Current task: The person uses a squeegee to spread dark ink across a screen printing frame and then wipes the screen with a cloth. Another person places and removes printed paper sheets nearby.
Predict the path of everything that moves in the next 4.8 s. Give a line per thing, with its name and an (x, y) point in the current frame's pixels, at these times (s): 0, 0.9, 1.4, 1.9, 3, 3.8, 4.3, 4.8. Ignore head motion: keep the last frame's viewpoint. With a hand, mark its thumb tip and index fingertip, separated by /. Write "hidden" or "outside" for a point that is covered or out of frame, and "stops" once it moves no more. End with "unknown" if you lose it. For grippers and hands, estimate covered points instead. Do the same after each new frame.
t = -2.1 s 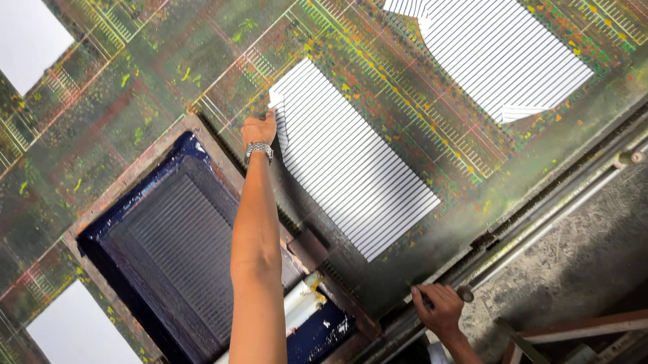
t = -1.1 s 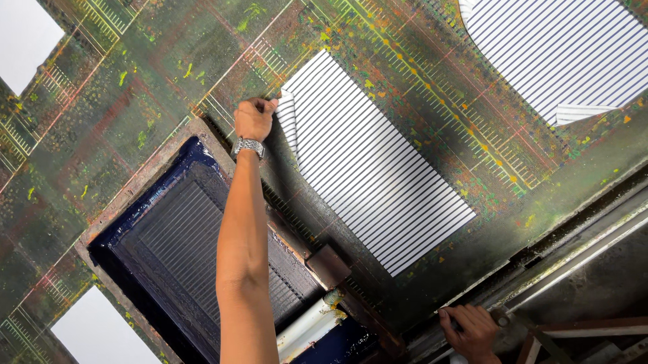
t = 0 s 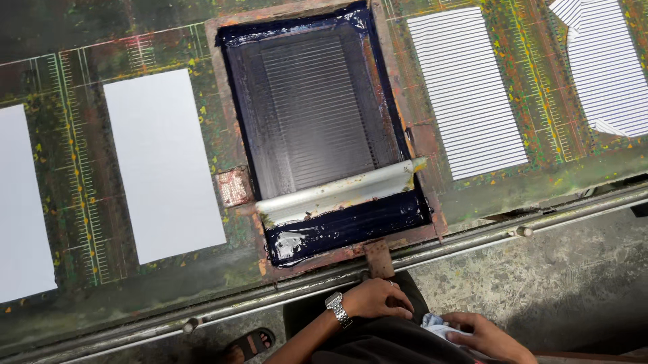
white wiping cloth: (440, 329) (333, 178) (313, 105) (288, 67) (274, 54) (298, 72) (336, 81) (333, 66)
left hand: (410, 317)/(412, 312) (328, 183)/(331, 176) (209, 148)/(204, 141) (221, 149)/(216, 142) (220, 147)/(224, 144) stops
right hand: (447, 333)/(439, 325) (330, 183)/(335, 173) (319, 125)/(307, 101) (291, 89)/(282, 69) (279, 75)/(263, 62) (306, 89)/(292, 80) (330, 100)/(328, 94) (339, 84)/(331, 65)

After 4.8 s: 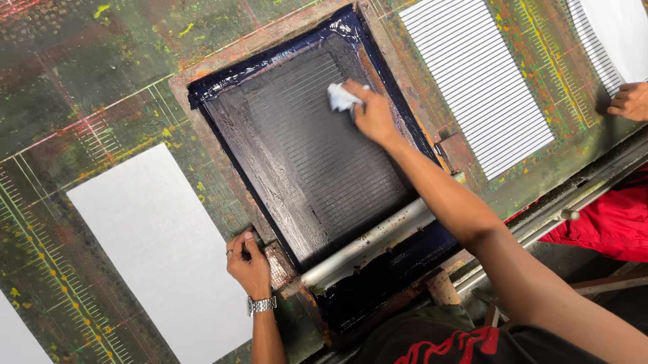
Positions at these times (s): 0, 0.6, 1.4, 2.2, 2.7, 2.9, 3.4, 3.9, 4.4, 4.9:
metal-handled squeegee: (377, 238) (377, 238) (393, 266) (405, 272) (409, 269) (404, 264) (395, 247) (377, 235) stops
white wiping cloth: (345, 96) (321, 75) (330, 234) (386, 202) (348, 259) (354, 248) (383, 256) outside outside outside
left hand: (247, 234)/(250, 230) (258, 234)/(253, 227) (404, 280)/(392, 260) (422, 305)/(405, 277) (424, 307)/(406, 282) (422, 301)/(404, 277) (412, 287)/(392, 257) (482, 332)/(487, 287) outside outside
right hand: (355, 113)/(340, 94) (323, 93)/(311, 75) (344, 229)/(320, 223) (397, 177)/(373, 160) (342, 237)/(326, 231) (346, 209)/(325, 198) (376, 220)/(359, 216) (538, 320)/(525, 293) outside outside

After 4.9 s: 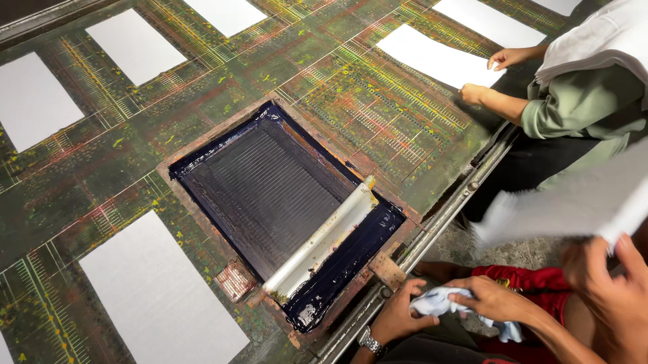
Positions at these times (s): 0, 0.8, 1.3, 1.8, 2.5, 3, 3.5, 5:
metal-handled squeegee: (321, 241) (321, 241) (321, 241) (321, 241) (321, 241) (321, 241) (321, 241) (344, 251)
white wiping cloth: (446, 302) (467, 313) (462, 306) (449, 302) (444, 315) (478, 312) (469, 320) (469, 320)
left hand: (437, 320)/(429, 291) (436, 324)/(438, 325) (431, 319)/(435, 321) (435, 316)/(432, 296) (431, 318)/(436, 300) (446, 334)/(463, 311) (366, 268)/(367, 255) (320, 272)/(305, 276)
right hand: (449, 300)/(442, 295) (453, 326)/(451, 304) (442, 323)/(436, 309) (435, 317)/(441, 308) (446, 333)/(436, 324) (476, 299)/(471, 303) (431, 241)/(445, 240) (375, 226)/(376, 215)

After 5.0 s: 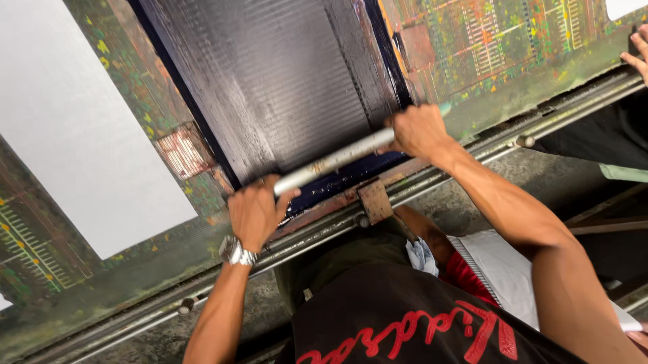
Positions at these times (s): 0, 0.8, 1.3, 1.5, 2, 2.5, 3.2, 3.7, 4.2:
screen printing frame: (289, 71) (289, 71) (289, 71) (289, 71) (289, 71) (289, 71) (289, 71) (287, 72) (258, 52)
metal-handled squeegee: (336, 160) outside outside (282, 46) (339, 165) outside (349, 179) (317, 130) (317, 130)
left hand: (299, 197)/(278, 188) outside outside (236, 66)/(213, 47) (300, 189)/(282, 185) outside (310, 210)/(293, 195) (169, 141)/(155, 139) (158, 140)/(156, 140)
right hand: (390, 149)/(398, 135) outside outside (340, 15)/(343, 6) (392, 144)/(395, 131) outside (390, 157)/(401, 149) (423, 8)/(422, 31) (414, 7)/(410, 27)

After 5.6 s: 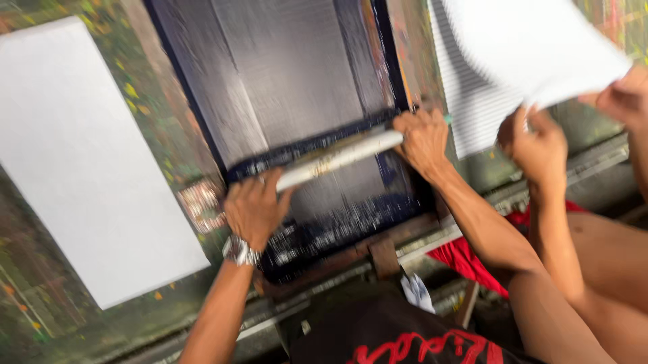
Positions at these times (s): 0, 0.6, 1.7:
metal-handled squeegee: (337, 159) (279, 1) outside
left hand: (295, 184)/(279, 171) (236, 23)/(203, 9) outside
right hand: (392, 132)/(400, 133) outside outside

